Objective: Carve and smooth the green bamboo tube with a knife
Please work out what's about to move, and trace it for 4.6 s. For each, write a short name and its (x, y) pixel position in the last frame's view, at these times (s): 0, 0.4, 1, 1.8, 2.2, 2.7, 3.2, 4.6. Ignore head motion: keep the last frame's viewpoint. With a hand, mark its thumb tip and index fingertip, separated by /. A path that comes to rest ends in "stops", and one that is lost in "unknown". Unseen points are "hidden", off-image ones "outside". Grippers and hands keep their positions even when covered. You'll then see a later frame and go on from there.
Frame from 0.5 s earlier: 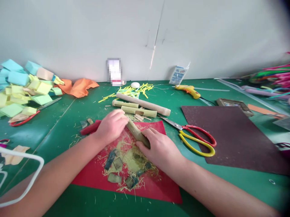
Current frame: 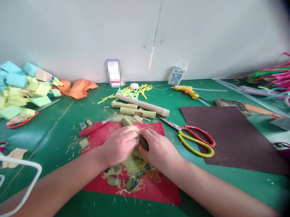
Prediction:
left hand: (132, 132)/(135, 133) (130, 129)/(134, 130) (131, 130)/(135, 131) (132, 129)/(135, 130) (129, 127)/(132, 128) (131, 130)/(135, 131) (129, 127)/(132, 127) (132, 131)/(136, 132)

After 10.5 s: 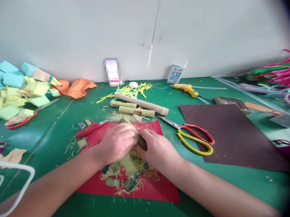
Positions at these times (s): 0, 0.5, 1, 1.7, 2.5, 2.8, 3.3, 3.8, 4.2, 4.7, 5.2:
green bamboo tube: (137, 137) (133, 133) (135, 134) (133, 132) (138, 137) (135, 132) (134, 132) (134, 133) (137, 137) (132, 132) (132, 137)
left hand: (131, 133)/(135, 132) (130, 129)/(134, 129) (131, 131)/(134, 131) (129, 127)/(131, 128) (132, 134)/(136, 134) (121, 116)/(123, 116) (124, 120)/(124, 120) (130, 130)/(134, 130) (130, 130)/(133, 130) (122, 117)/(124, 116) (119, 117)/(121, 117)
right hand: (139, 143)/(141, 141) (138, 144)/(141, 141) (138, 144)/(141, 141) (137, 143)/(142, 141) (139, 143)/(141, 141) (138, 143)/(141, 141) (137, 143)/(141, 141) (138, 143)/(141, 141) (138, 144)/(142, 142) (138, 137)/(143, 134) (183, 135)/(183, 127)

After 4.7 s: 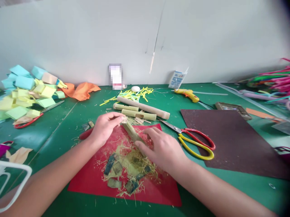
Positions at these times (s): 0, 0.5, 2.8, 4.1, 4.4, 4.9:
green bamboo tube: (134, 135) (133, 140) (142, 144) stops
red and yellow scissors: (185, 134) (182, 133) outside (210, 120) (201, 123) (184, 133)
maroon sandpaper sheet: (229, 137) (229, 137) (191, 91) (138, 86) (131, 68) (137, 65)
left hand: (125, 120)/(127, 119) (122, 120)/(123, 120) (141, 85)/(139, 83) (115, 114)/(113, 103) (117, 114)/(111, 102) (122, 117)/(114, 103)
right hand: (140, 140)/(145, 137) (185, 139)/(184, 132) outside/(275, 170) (215, 121)/(192, 114) (197, 130)/(184, 118) (182, 152)/(172, 124)

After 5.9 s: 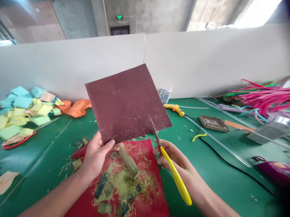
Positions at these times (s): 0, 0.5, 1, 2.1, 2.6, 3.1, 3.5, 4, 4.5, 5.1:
maroon sandpaper sheet: (128, 105) (128, 107) (128, 110) (131, 110) (130, 111) (131, 112) (131, 112) (133, 114) (130, 111) (128, 112)
left hand: (116, 139)/(113, 129) (116, 139)/(113, 128) (118, 139)/(114, 129) (118, 142)/(116, 134) (118, 142)/(116, 136) (118, 143)/(116, 141) (116, 142)/(115, 137) (116, 143)/(115, 139) (116, 145)/(115, 142) (116, 144)/(114, 143)
right hand: (161, 154)/(155, 143) (161, 153)/(154, 145) (161, 153)/(154, 145) (162, 153)/(155, 143) (162, 152)/(155, 144) (167, 159)/(156, 139) (168, 164)/(156, 139) (165, 165)/(156, 138) (164, 154)/(157, 141) (161, 155)/(157, 138)

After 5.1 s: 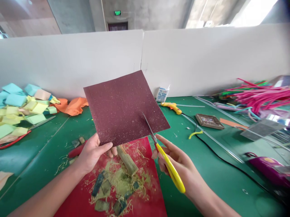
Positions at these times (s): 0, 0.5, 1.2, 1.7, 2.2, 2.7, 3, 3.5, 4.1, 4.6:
red and yellow scissors: (158, 146) (158, 147) (163, 148) (162, 146) (163, 146) (162, 145) (161, 145) (165, 143) stops
maroon sandpaper sheet: (126, 110) (124, 109) (129, 111) (132, 113) (132, 113) (130, 115) (130, 113) (131, 116) (134, 120) (138, 128)
left hand: (113, 142)/(111, 141) (112, 142)/(110, 142) (114, 146)/(113, 145) (115, 147)/(115, 144) (115, 149)/(116, 144) (116, 148)/(116, 145) (115, 146)/(114, 148) (116, 146)/(114, 148) (115, 148)/(116, 144) (116, 153)/(119, 148)
right hand: (158, 152)/(155, 135) (160, 149)/(155, 136) (167, 155)/(157, 142) (165, 149)/(163, 151) (161, 149)/(162, 145) (159, 147)/(162, 144) (158, 146)/(161, 153) (169, 145)/(157, 155) (168, 149)/(160, 160) (170, 149)/(161, 164)

